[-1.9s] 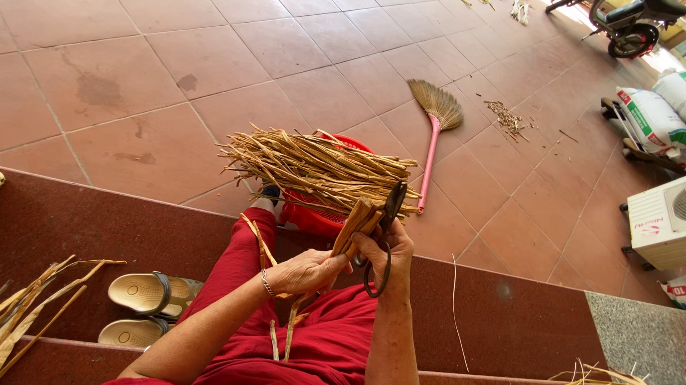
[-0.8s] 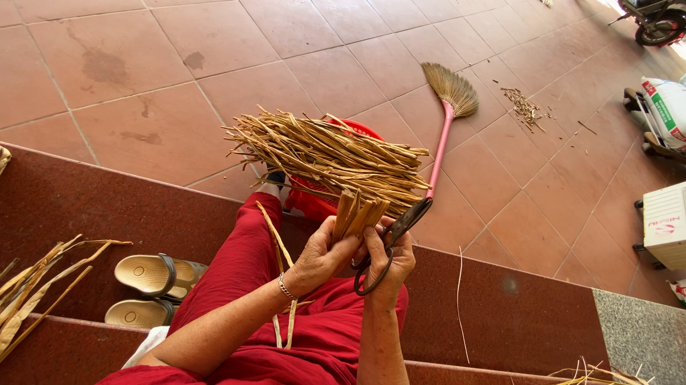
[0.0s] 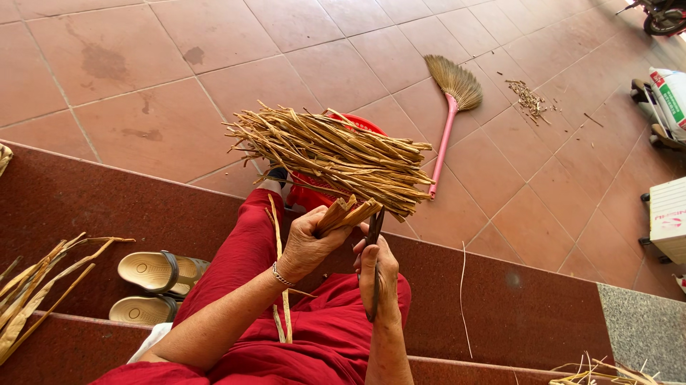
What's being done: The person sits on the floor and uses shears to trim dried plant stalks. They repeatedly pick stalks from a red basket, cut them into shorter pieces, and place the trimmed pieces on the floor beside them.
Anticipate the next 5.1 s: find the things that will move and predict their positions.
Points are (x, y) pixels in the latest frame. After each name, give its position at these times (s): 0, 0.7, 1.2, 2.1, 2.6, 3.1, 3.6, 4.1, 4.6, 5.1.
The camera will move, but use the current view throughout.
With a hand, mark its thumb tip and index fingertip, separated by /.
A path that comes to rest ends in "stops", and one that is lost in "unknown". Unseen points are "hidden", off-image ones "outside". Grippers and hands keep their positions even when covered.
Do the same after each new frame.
dark metal shears: (374, 244) (374, 245) (379, 243) (371, 250) (373, 249) (388, 257) (373, 249) (377, 251) (384, 249) (374, 260)
small bunch of dried stalks: (319, 233) (320, 235) (323, 237) (328, 238) (329, 239) (330, 239) (336, 247) (338, 258) (342, 271) (340, 247)
left hand: (346, 231)/(348, 224) (346, 232)/(350, 214) (347, 236)/(353, 220) (351, 234)/(359, 227) (348, 238)/(357, 229) (349, 238)/(350, 223) (344, 228)/(357, 222) (346, 237)/(359, 233) (353, 276)/(357, 283) (351, 245)/(364, 245)
right hand: (374, 246)/(362, 226) (372, 247)/(357, 240) (383, 246)/(360, 243) (368, 255)/(368, 236) (371, 259)/(363, 246) (396, 269)/(371, 255) (373, 255)/(361, 255) (359, 243)/(362, 245) (356, 246)/(376, 245) (377, 263)/(360, 249)

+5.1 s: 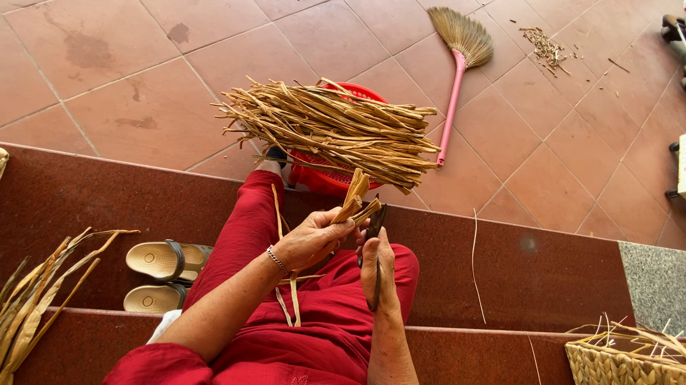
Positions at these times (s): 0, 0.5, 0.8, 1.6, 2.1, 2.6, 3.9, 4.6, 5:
small bunch of dried stalks: (338, 227) (337, 232) (334, 230) (332, 229) (330, 230) (333, 228) (336, 231) (290, 204) outside
left hand: (348, 224)/(362, 222) (348, 227)/(358, 231) (347, 225)/(354, 230) (347, 223)/(359, 222) (342, 225)/(351, 226) (348, 222)/(359, 221) (351, 231)/(353, 225) (315, 195)/(295, 148) outside
right hand: (376, 240)/(360, 226) (370, 245)/(356, 238) (373, 247)/(359, 235) (373, 245)/(355, 236) (372, 247)/(356, 236) (358, 246)/(367, 221) (356, 241)/(369, 225) (392, 227)/(358, 230) (378, 218)/(355, 227)

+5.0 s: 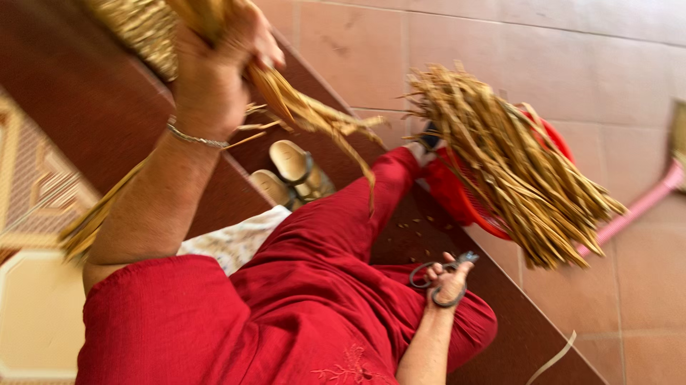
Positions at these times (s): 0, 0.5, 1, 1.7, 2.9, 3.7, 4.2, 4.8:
dark metal shears: (447, 272) (462, 268) (458, 272) (462, 266) (458, 268) (442, 274) (421, 274) (423, 277)
small bunch of dried stalks: (263, 77) (150, 181) (179, 213) hidden hidden hidden hidden hidden
thick bundle of flat dried stalks: (99, 214) (99, 214) (99, 214) (132, 217) (103, 250) (112, 238) (183, 171) (183, 171)
left hand: (247, 16)/(253, 36) (41, 214)/(58, 205) (127, 252)/(144, 251) (221, 215)/(163, 174) (117, 239)/(126, 239) (197, 192)/(172, 160) (203, 185)/(174, 131) (460, 211)/(484, 195)
right hand: (473, 266)/(445, 256) (489, 251)/(460, 243) (474, 228)/(448, 229) (484, 241)/(460, 241) (476, 247)/(455, 249) (462, 258)/(440, 258) (439, 266)/(421, 260) (431, 265)/(422, 260)

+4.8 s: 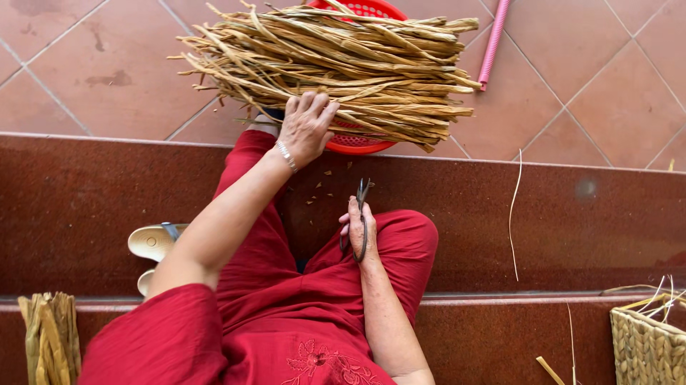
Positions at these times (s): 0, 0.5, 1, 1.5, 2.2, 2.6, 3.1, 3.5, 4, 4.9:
dark metal shears: (358, 214) (355, 214) (356, 216) (357, 220) (338, 212) (287, 234) (283, 225) (275, 234) (262, 241) (293, 232)
small bunch of dried stalks: hidden (322, 117) (334, 125) (330, 107) (233, 231) (221, 239) (250, 232) (239, 232) (237, 224) (255, 248)
left hand: (331, 136)/(336, 104) (348, 134)/(351, 129) (350, 135)/(349, 136) (349, 118)/(341, 116) (230, 232)/(242, 218) (233, 245)/(243, 235) (253, 256)/(268, 253) (242, 245)/(254, 230) (243, 244)/(245, 228) (268, 266)/(267, 254)
right hand: (355, 200)/(349, 198) (352, 202)/(344, 199) (357, 205)/(348, 202) (359, 210)/(347, 203) (353, 196)/(334, 192) (286, 231)/(276, 222) (261, 227)/(270, 212) (251, 242)/(260, 225) (249, 250)/(252, 230) (273, 233)/(284, 220)

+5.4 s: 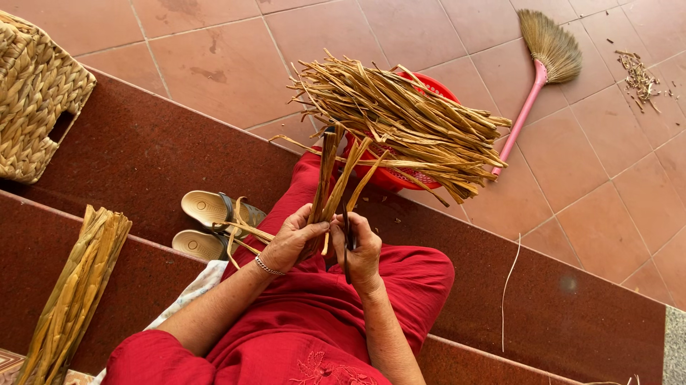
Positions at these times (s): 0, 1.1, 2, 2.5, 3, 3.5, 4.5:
dark metal shears: (346, 233) (378, 222) (387, 223) (386, 225) (374, 237) stops
small bunch of dried stalks: (322, 214) (317, 221) (332, 241) (331, 237) (320, 227) stops
left hand: (324, 224)/(330, 215) (326, 229)/(330, 219) (328, 252)/(340, 251) (357, 243)/(364, 236) (341, 221)/(345, 221) (341, 226)/(343, 227) (339, 227)/(342, 223)
right hand: (334, 225)/(342, 216) (360, 223)/(368, 211) (364, 219)/(366, 207) (367, 222)/(368, 210) (383, 234)/(363, 215) (369, 233)/(366, 216) (378, 237)/(362, 225)

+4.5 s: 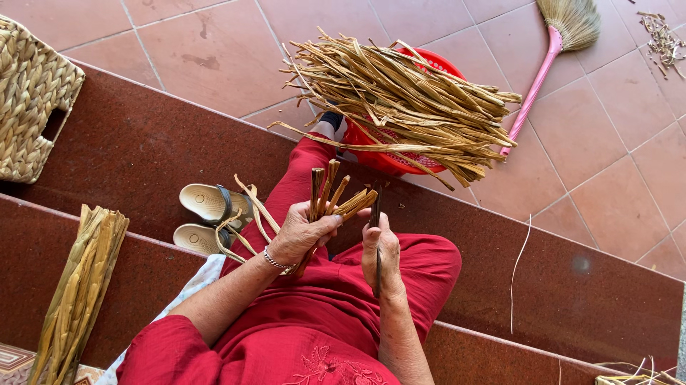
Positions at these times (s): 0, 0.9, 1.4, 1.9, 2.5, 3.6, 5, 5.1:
dark metal shears: (376, 227) (367, 229) (365, 230) (365, 227) (375, 227) (370, 230) (394, 230) (394, 230)
left hand: (338, 217)/(342, 213) (338, 205)/(347, 208) (342, 215)/(343, 207) (344, 218)/(342, 213) (335, 208)/(337, 201) (342, 218)/(346, 220) (352, 235)/(349, 191) (356, 240)/(353, 207)
right hand: (377, 228)/(362, 215) (369, 237)/(350, 224) (362, 227)/(356, 217) (362, 227)/(358, 215) (379, 236)/(360, 222) (372, 229)/(357, 228) (380, 219)/(379, 213) (378, 220)/(378, 216)

